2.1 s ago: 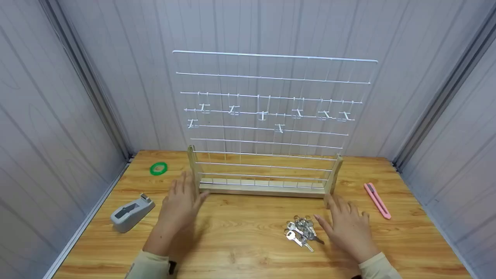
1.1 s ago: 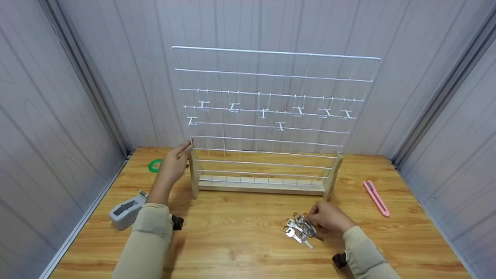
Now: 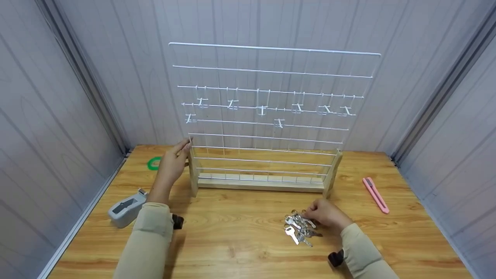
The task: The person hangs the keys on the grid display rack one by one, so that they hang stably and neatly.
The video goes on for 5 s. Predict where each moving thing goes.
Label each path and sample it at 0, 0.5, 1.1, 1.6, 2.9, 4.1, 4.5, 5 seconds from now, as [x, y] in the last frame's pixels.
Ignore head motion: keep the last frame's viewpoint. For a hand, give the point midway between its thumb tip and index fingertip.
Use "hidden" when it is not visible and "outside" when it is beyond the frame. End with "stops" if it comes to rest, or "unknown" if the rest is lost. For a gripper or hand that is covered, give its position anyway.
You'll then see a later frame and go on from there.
metal key with ring: hidden [306, 218] [253, 198] [220, 167] [192, 127] stops
right hand: [306, 214] [302, 211] [249, 192] [215, 159] [190, 123] [266, 163] [289, 184] [296, 209]

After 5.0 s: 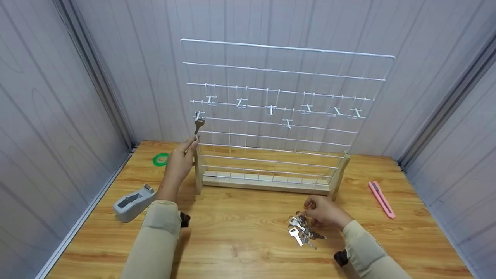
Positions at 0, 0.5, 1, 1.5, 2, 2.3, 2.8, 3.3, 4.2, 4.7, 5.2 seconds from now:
metal key with ring: hidden hidden hidden [302, 222] [303, 220] [297, 214] [278, 206] [262, 201] [241, 178] [237, 182] [214, 136]
right hand: [301, 210] [298, 216] [297, 216] [297, 215] [297, 210] [289, 207] [271, 199] [255, 193] [234, 169] [229, 171] [212, 123]

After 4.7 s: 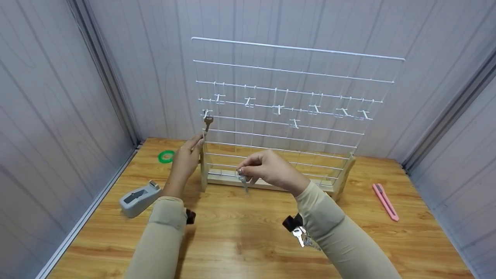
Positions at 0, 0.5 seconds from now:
metal key with ring: [243, 181] [223, 135]
right hand: [236, 169] [221, 122]

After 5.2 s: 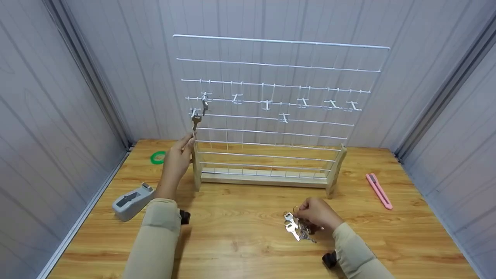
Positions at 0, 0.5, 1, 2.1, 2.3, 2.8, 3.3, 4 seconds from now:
metal key with ring: [298, 219] [298, 220] [288, 203] [255, 173] [249, 163] [239, 131] [233, 113] [233, 109]
right hand: [295, 214] [296, 212] [291, 201] [254, 161] [248, 151] [238, 120] [230, 102] [232, 103]

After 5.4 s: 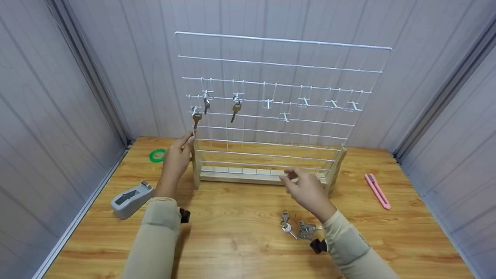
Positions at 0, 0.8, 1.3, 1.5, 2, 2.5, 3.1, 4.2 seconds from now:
metal key with ring: [285, 217] [285, 218] [283, 218] [283, 218] [285, 220] [282, 220] [280, 217] [268, 198]
right hand: [278, 174] [283, 213] [282, 217] [281, 218] [285, 216] [279, 217] [275, 211] [264, 188]

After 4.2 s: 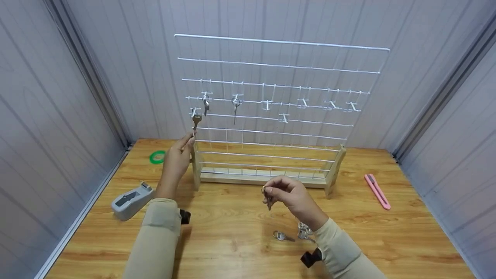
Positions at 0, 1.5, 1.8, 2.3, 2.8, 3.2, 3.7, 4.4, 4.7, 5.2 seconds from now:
metal key with ring: [268, 199] [270, 127] [270, 122] [269, 120] [266, 118] stops
right hand: [263, 189] [267, 116] [266, 108] [266, 109] [264, 110] [271, 111] [297, 139] [286, 207] [281, 224] [276, 236]

